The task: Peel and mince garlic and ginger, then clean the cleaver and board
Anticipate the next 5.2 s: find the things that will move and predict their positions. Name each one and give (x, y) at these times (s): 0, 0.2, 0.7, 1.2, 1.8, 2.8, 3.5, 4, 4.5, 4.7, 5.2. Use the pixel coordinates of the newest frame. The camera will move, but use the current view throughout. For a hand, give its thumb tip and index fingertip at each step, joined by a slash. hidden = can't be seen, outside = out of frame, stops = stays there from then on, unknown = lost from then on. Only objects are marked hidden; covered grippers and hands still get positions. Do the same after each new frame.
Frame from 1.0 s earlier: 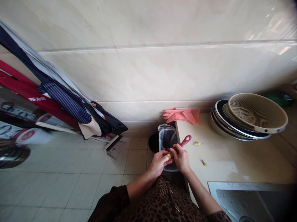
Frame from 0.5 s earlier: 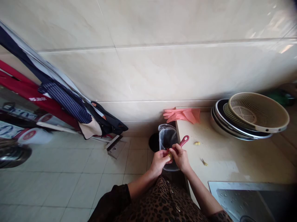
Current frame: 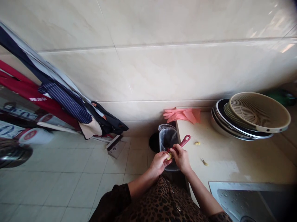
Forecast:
peeled ginger piece: (168, 157) (167, 156) (166, 151) (167, 155) (167, 159) (234, 179) outside hidden hidden hidden hidden
red peeler: (183, 143) (185, 144) (186, 146) (224, 155) stops
left hand: (171, 154)/(169, 154) (169, 153)/(168, 154) (172, 150)/(172, 150) (176, 155)/(173, 156) (178, 160)/(174, 161) (242, 182)/(234, 180) unknown
right hand: (172, 148)/(172, 149) (173, 148)/(174, 148) (180, 145)/(178, 148) (214, 151)/(212, 154) (220, 155)/(222, 152) outside unknown

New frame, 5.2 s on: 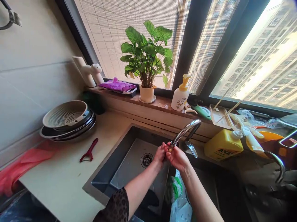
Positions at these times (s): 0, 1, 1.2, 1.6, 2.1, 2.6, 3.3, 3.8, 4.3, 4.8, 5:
peeled ginger piece: (169, 149) (166, 152) (165, 152) (165, 152) (166, 152) (166, 152) (165, 151) stops
left hand: (169, 142)/(170, 149) (170, 153)/(170, 152) stops
right hand: (170, 145)/(170, 144) (170, 150)/(168, 150) (170, 151)/(168, 151) (170, 151)/(167, 151) (171, 151)/(168, 150) (171, 151)/(169, 152) (168, 153)/(167, 151) (169, 155)/(165, 150) stops

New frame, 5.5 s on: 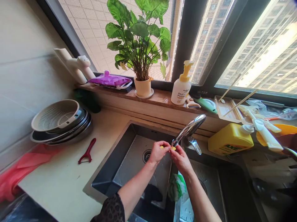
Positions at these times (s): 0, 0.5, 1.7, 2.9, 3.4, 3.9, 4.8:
peeled ginger piece: (162, 147) (167, 146) (173, 149) (176, 150) hidden hidden hidden
red peeler: (87, 152) (87, 152) (87, 152) (87, 152) (87, 152) (88, 148) (160, 142)
chrome faucet lever: (196, 147) (196, 147) (193, 143) (194, 143) (194, 149) (194, 149) (192, 142)
left hand: (173, 148)/(170, 147) (170, 148)/(169, 142) (177, 146)/(175, 145) (177, 147)/(175, 143) (151, 164)/(154, 165) (90, 157)/(90, 151) (162, 136)/(164, 142)
right hand: (172, 150)/(172, 146) (175, 143)/(177, 141) (195, 141)/(194, 150) (193, 143)/(193, 151) unknown

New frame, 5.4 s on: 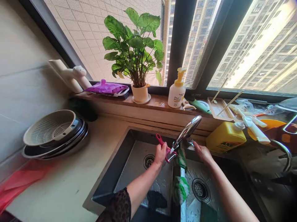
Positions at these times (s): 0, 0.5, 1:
red peeler: (166, 149) (162, 146) (165, 143)
left hand: (167, 141)/(168, 149) (163, 138)/(164, 145) (167, 136)/(169, 141)

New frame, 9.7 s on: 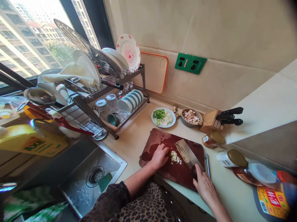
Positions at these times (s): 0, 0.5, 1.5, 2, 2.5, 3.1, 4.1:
peeled ginger piece: hidden (168, 153) (166, 152) (162, 150) (165, 152) (165, 149) (164, 148)
cleaver with black handle: (189, 158) (186, 156) (175, 160) (172, 158) (176, 158) (175, 158) (174, 157)
left hand: (166, 157)/(170, 152) (168, 156)/(169, 147) (164, 147)/(163, 150) (163, 148)/(160, 150) (167, 149)/(165, 151) (165, 148)/(163, 150) (165, 147)/(162, 148)
right hand: (195, 179)/(194, 166) (190, 173)/(189, 161) (182, 165)/(175, 157) (179, 171)/(173, 163) (186, 166)/(178, 159) (182, 168)/(176, 162) (180, 168)/(174, 162)

